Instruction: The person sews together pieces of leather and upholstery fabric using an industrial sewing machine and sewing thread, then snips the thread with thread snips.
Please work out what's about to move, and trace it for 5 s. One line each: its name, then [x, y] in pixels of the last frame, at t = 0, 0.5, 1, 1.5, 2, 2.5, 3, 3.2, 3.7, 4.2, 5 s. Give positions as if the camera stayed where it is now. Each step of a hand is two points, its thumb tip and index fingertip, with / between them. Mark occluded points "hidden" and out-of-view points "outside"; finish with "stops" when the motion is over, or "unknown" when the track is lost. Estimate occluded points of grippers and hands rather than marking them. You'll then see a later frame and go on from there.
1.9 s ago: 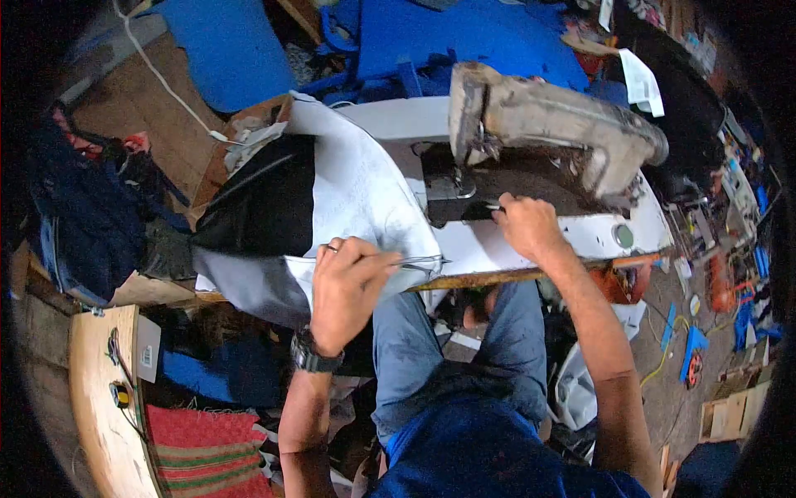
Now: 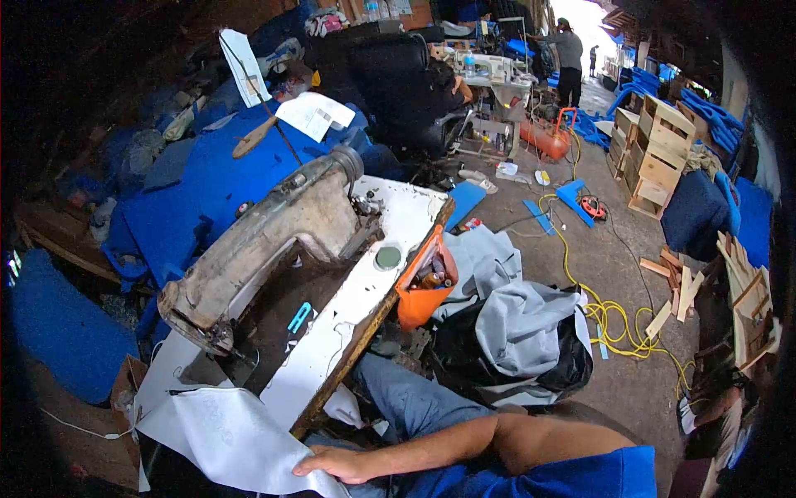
black leather cover with white backing: hidden [237, 448] [236, 448] [241, 484] outside outside outside outside outside outside [242, 444]

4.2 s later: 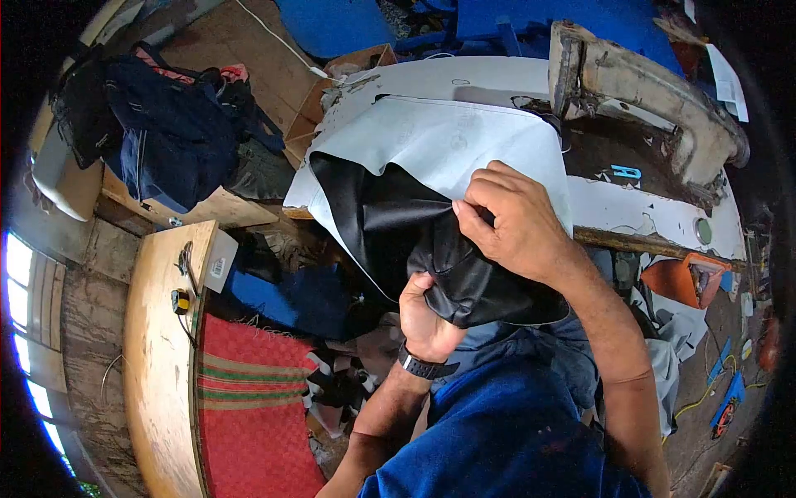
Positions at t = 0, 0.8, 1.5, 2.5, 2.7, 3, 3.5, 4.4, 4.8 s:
black leather cover with white backing: [429, 205] [510, 184] [481, 172] [443, 141] [488, 187] [485, 180] [458, 174] [501, 165] [490, 153]
left hand: [424, 277]/[449, 237] [496, 284]/[506, 275] [450, 136]/[438, 127] [482, 186]/[508, 158] [476, 183]/[507, 155] [498, 175]/[506, 152] [531, 166]/[549, 156] [530, 110]/[530, 106] [518, 182]/[528, 169]
right hand: [459, 209]/[481, 212] [567, 264]/[567, 254] [544, 256]/[550, 236] [432, 193]/[447, 193] [595, 235]/[590, 223] [618, 206]/[631, 191] [535, 222]/[541, 188] [624, 182]/[626, 163] [594, 148]/[600, 128]

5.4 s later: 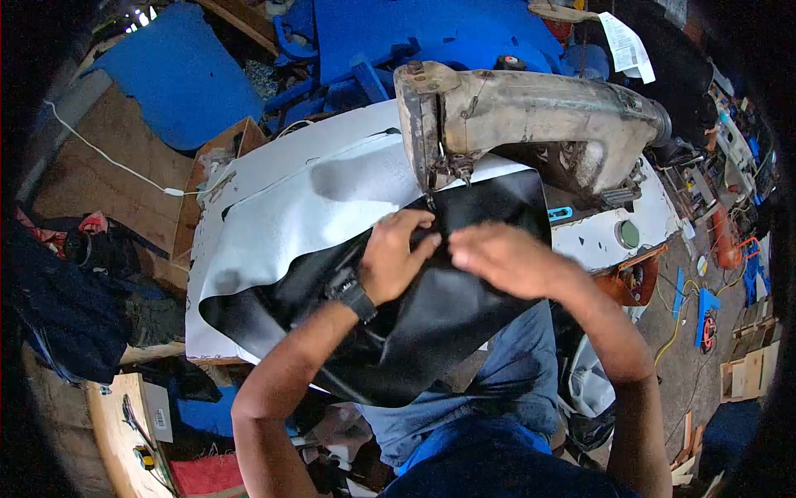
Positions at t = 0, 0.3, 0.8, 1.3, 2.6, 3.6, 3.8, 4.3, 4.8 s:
black leather cover with white backing: [373, 261] [374, 260] [376, 270] [401, 256] [371, 261] [376, 255] [373, 256] [370, 258] [351, 250]
left hand: [432, 245]/[427, 220] [433, 278]/[427, 239] [437, 243]/[411, 193] [404, 225]/[404, 195] [433, 261]/[421, 190] [419, 231]/[418, 184] [421, 230]/[419, 186] [420, 233]/[416, 192] [423, 243]/[433, 228]
right hand: [465, 263]/[465, 249] [467, 352]/[473, 318] [452, 251]/[448, 203] [538, 254]/[546, 228] [451, 275]/[444, 245] [451, 270]/[447, 222] [450, 269]/[446, 221] [455, 243]/[449, 221] [446, 205]/[444, 199]

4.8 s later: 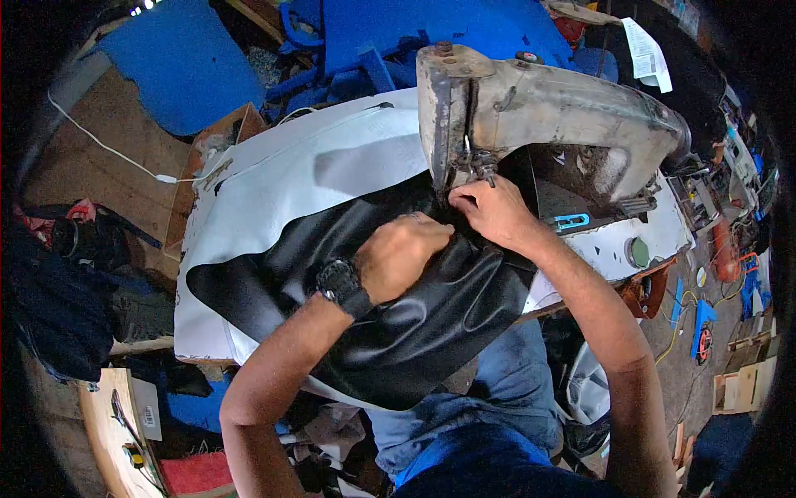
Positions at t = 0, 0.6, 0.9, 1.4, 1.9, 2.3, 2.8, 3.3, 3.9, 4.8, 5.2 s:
black leather cover with white backing: [354, 249] [356, 243] [357, 241] [356, 245] [379, 272] [371, 287] [363, 256] [364, 210] [375, 209] [372, 222] [416, 197]
left hand: [435, 246]/[446, 229] [440, 257]/[450, 239] [441, 257]/[451, 239] [439, 257]/[449, 240] [392, 204]/[392, 192] [477, 373]/[471, 324] [413, 323]/[425, 294] [406, 246]/[421, 202] [441, 258]/[438, 224] [425, 298]/[445, 256] [449, 288]/[451, 249]
right hand: [460, 204]/[457, 198] [674, 93]/[684, 105] [676, 109]/[673, 101] [676, 103]/[674, 109] [597, 262]/[595, 254] [499, 332]/[501, 318] [505, 281]/[489, 264] [482, 237]/[467, 215] [478, 245]/[459, 219] [485, 276]/[467, 258] [479, 273]/[464, 248]

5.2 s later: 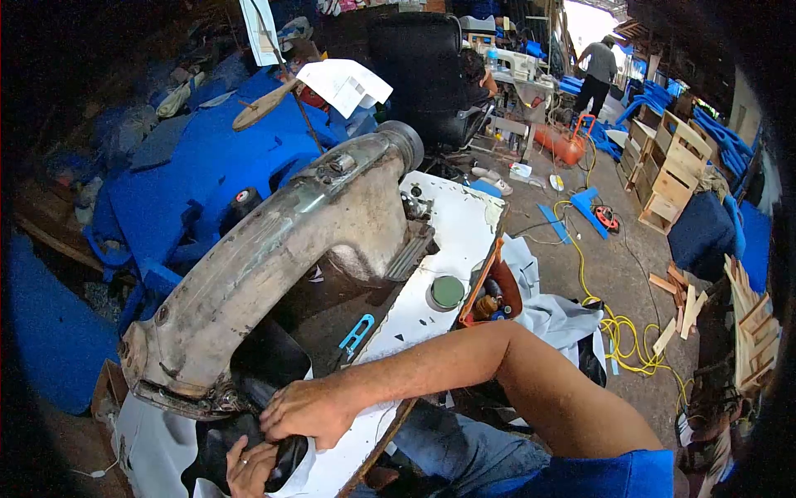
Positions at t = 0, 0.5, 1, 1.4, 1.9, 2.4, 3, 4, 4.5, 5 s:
black leather cover with white backing: [218, 436] [214, 444] [217, 445] [215, 445] [212, 443] [208, 438] [205, 442] [201, 433] stops
left hand: [288, 486]/[272, 451] [287, 495]/[278, 468] [283, 489]/[276, 466] [279, 484]/[276, 459] [268, 474]/[272, 446] [261, 463]/[266, 442] [275, 469]/[273, 448] [268, 460]/[263, 440] [270, 466]/[274, 448] [268, 462]/[271, 445]
right hand: [312, 446]/[286, 437] [330, 436]/[300, 438] [334, 430]/[303, 432] [330, 428]/[298, 432] [322, 418]/[289, 425] [308, 417]/[279, 417] [309, 425]/[280, 431] [303, 425]/[273, 425] [319, 422]/[291, 429] [310, 419]/[285, 425]

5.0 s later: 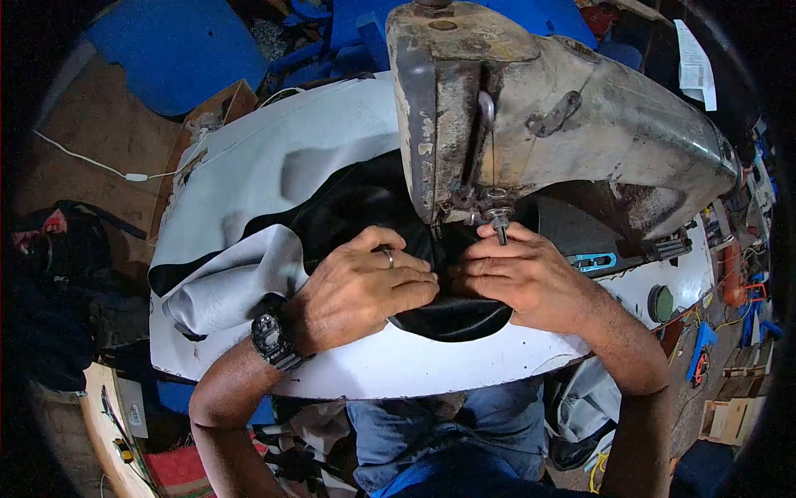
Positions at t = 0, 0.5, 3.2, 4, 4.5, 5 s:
right hand: [494, 298]/[467, 283] [485, 285]/[461, 268] unknown

